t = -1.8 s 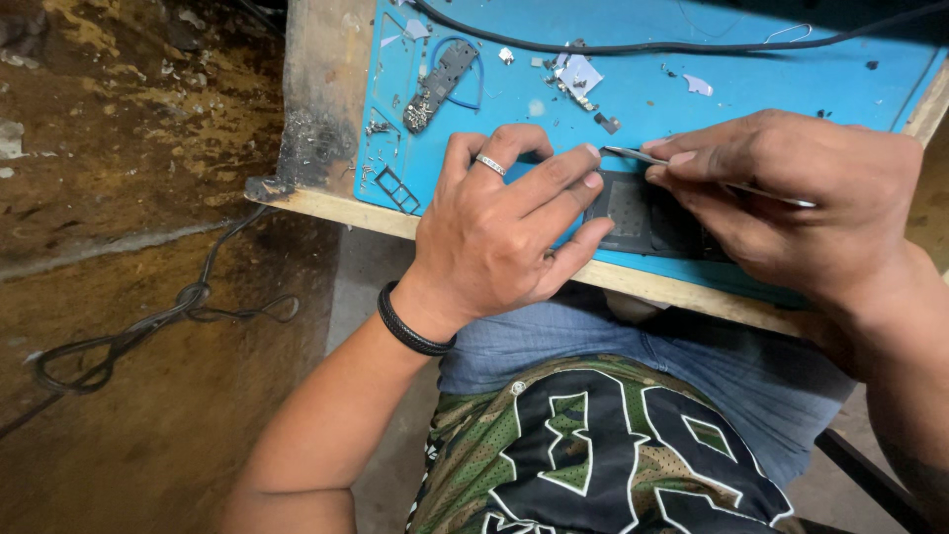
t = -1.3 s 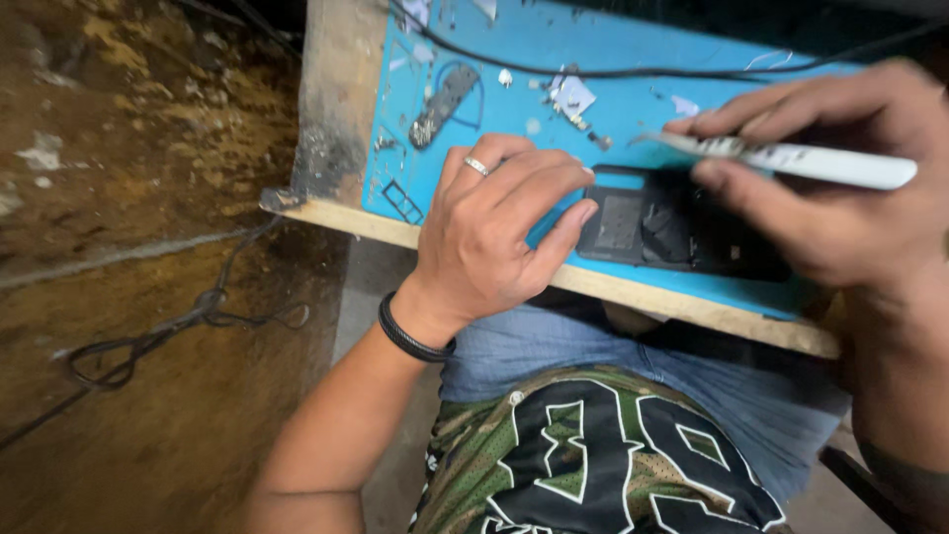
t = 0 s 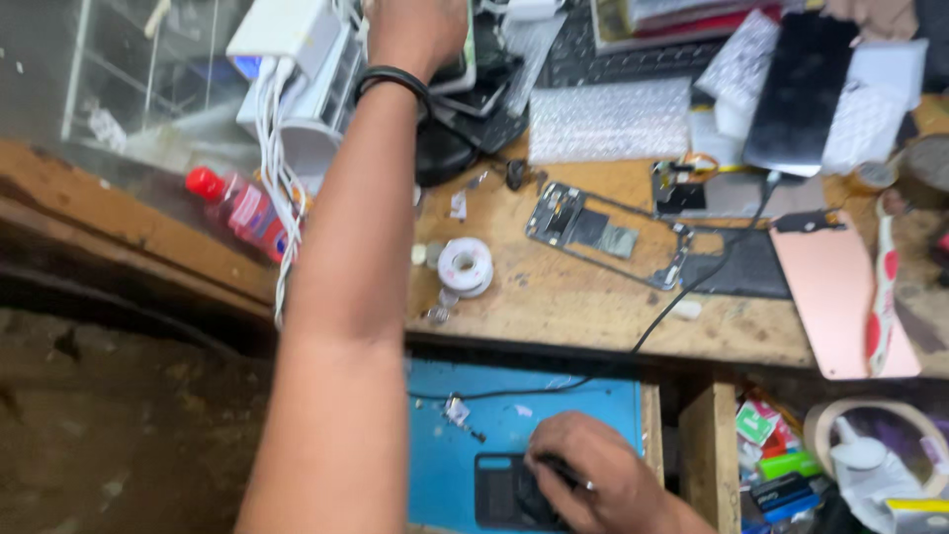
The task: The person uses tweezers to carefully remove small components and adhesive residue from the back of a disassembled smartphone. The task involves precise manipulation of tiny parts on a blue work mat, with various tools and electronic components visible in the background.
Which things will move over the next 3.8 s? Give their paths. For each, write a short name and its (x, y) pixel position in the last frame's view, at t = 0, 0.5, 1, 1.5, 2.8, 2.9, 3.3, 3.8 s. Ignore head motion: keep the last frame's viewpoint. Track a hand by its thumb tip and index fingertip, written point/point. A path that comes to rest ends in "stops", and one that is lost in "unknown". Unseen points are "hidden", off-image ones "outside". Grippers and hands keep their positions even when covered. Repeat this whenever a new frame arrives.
metal tweezers: (565, 472) (568, 476) (571, 481) (575, 486) (597, 481) (616, 458) (598, 532) (629, 490)
left hand: (456, 0)/outside (480, 16)/outside (486, 28)/outside outside outside outside outside outside
right hand: (539, 467)/(541, 455) (539, 449)/(539, 441) (544, 456)/(544, 449) (545, 477)/(548, 463) (571, 455)/(580, 459) (572, 452)/(581, 457) (560, 500)/(572, 506) (588, 489)/(609, 477)

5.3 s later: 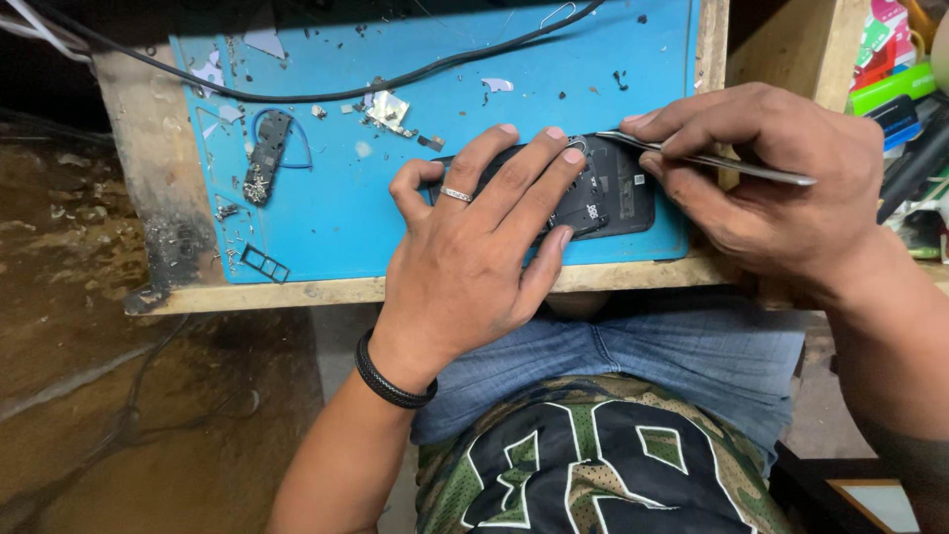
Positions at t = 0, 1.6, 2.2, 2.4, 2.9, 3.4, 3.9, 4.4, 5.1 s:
metal tweezers: (701, 159) (739, 145) (702, 169) (700, 165) (784, 126) (794, 238) (778, 225) (763, 243) (719, 225)
left hand: (563, 232)/(572, 155) (567, 239)/(571, 158) (564, 239)/(569, 160) (564, 238)/(568, 160) (561, 238)/(569, 160) (560, 243)/(570, 160) (564, 246)/(570, 161) (560, 237)/(569, 160) (540, 237)/(564, 168)
right hand: (661, 156)/(675, 140) (684, 137)/(725, 126) (654, 162)/(679, 151) (655, 157)/(681, 146) (708, 122)/(777, 99) (734, 242)/(767, 216) (722, 227)/(748, 214) (703, 250)/(726, 233) (667, 232)/(694, 213)

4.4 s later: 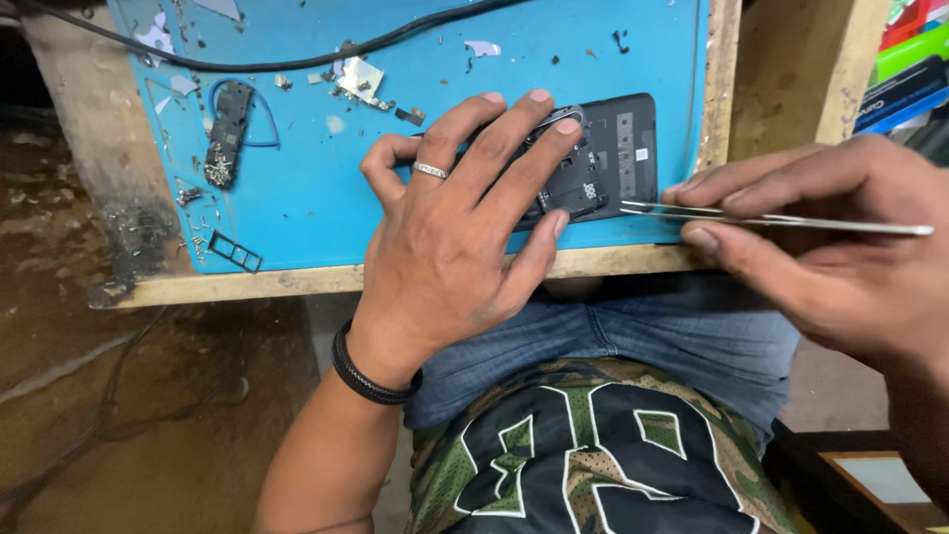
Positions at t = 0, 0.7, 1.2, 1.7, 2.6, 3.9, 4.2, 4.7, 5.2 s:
metal tweezers: (776, 220) (728, 200) (719, 177) (718, 166) (719, 170) (737, 167) (734, 170) (735, 161) (721, 172)
left hand: (555, 216)/(564, 130) (532, 216)/(558, 139) stops
right hand: (709, 228)/(734, 209) (670, 209)/(701, 188) (663, 199)/(699, 190) (663, 194)/(695, 174) (657, 197)/(697, 179) (679, 191)/(714, 171) (672, 195)/(709, 181) (673, 193)/(710, 175) (672, 204)/(704, 193)

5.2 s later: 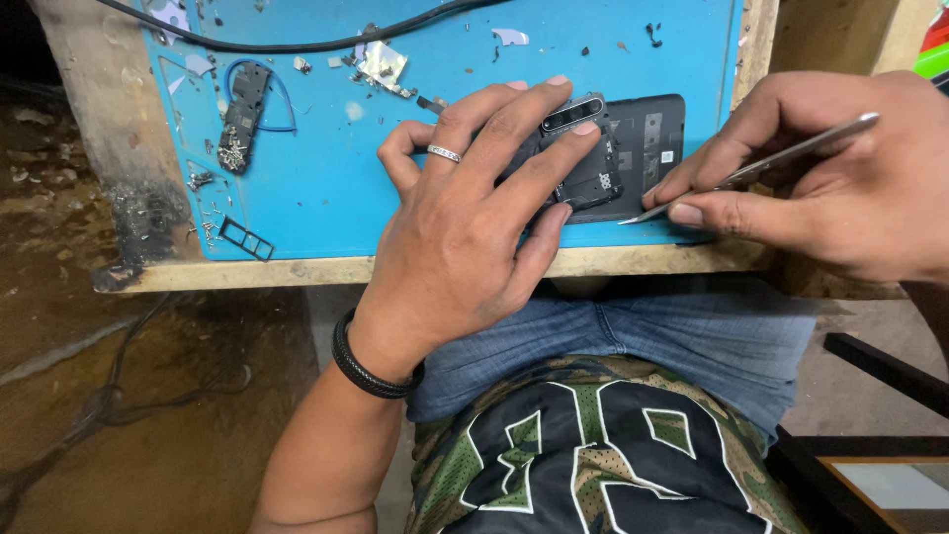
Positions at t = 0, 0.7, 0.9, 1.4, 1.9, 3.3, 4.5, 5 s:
metal tweezers: (749, 171) (755, 166) (756, 162) (760, 159) (755, 176) (728, 172) (720, 157) (714, 169)
left hand: (556, 210)/(586, 134) (558, 210)/(588, 133) (556, 210)/(586, 134) (556, 210)/(586, 134) (556, 211)/(586, 136) (539, 224)/(587, 145) stops
right hand: (696, 202)/(730, 191) (692, 198)/(732, 182) (694, 193)/(734, 176) (697, 187)/(738, 162) (693, 195)/(732, 180) (663, 195)/(702, 175) (658, 184)/(693, 163) (651, 206)/(682, 184)

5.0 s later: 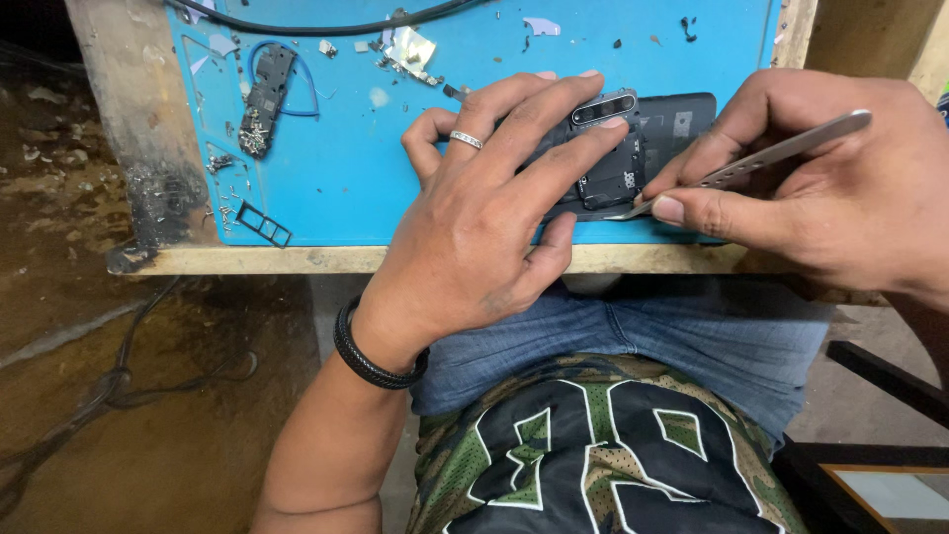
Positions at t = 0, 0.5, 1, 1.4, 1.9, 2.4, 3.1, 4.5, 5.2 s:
metal tweezers: (738, 169) (740, 164) (739, 170) (740, 161) (729, 175) (727, 168) (723, 171) (729, 177) (816, 205)
black camera lens bracket with foil sheet: (607, 150) (605, 152) (604, 157) (603, 156) (604, 154) (602, 156) (600, 157) (607, 156) (627, 149)
left hand: (565, 222)/(617, 133) (563, 225)/(613, 136) (564, 224)/(611, 141) (564, 227)/(614, 140) (564, 226)/(614, 138) (563, 228)/(613, 140) (562, 227)/(612, 140) (564, 228)/(618, 137) (582, 240)/(615, 132)
right hand: (673, 205)/(705, 184) (677, 202)/(716, 179) (675, 206)/(711, 188) (673, 199)/(710, 176) (669, 211)/(702, 189) (666, 209)/(706, 182) (667, 202)/(705, 174) (676, 210)/(712, 188) (748, 218)/(815, 192)

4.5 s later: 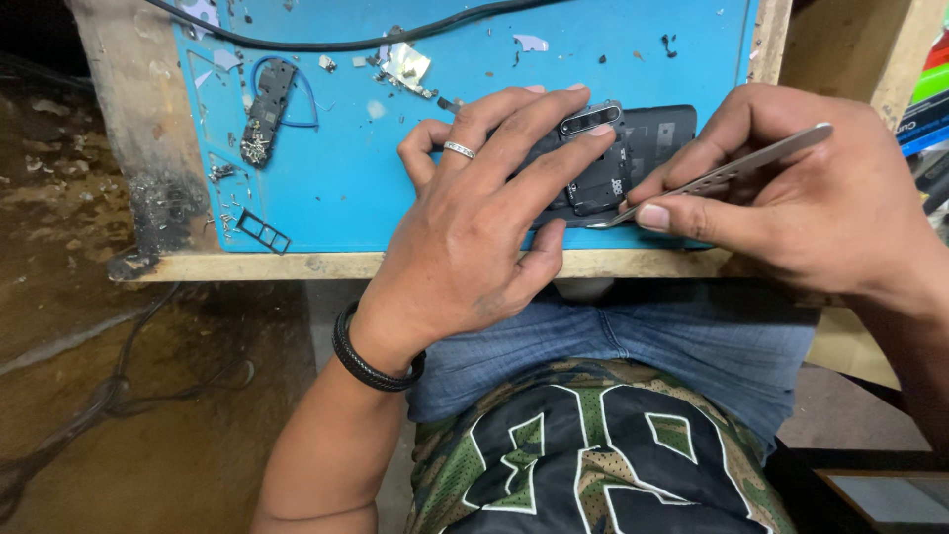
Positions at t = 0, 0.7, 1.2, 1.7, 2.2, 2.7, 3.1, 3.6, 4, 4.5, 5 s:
metal tweezers: (712, 179) (794, 205) (757, 234) (889, 201) (830, 213) (830, 215) (829, 220) (831, 214) (804, 148) (755, 124) (745, 131)
black phone back cover: (583, 169) (590, 168) (590, 154) (587, 154) (593, 152) (593, 152) (593, 152) (593, 152) (589, 150) stops
black camera lens bracket with foil sheet: (593, 160) (612, 153) (612, 135) (610, 139) (616, 137) (616, 137) (616, 137) (616, 137) (608, 134) (600, 135) (600, 137)
left hand: (554, 231)/(604, 142) (571, 242)/(600, 137) (574, 200)/(568, 189) (550, 171)/(525, 168) (548, 136)/(493, 73) (587, 222)/(563, 100) (580, 226)/(575, 92) (594, 224)/(553, 100) (602, 227)/(616, 117) (591, 214)/(588, 133) (589, 212)/(587, 136)
right hand: (662, 212)/(696, 190) (730, 218)/(792, 192) (703, 227)/(768, 207) (806, 191)/(890, 177) (769, 201)/(838, 175) (773, 201)/(842, 185) (769, 208)/(846, 191) (772, 204)/(842, 180) (743, 145)/(808, 113) (705, 125)/(747, 101) (696, 121)/(746, 112)

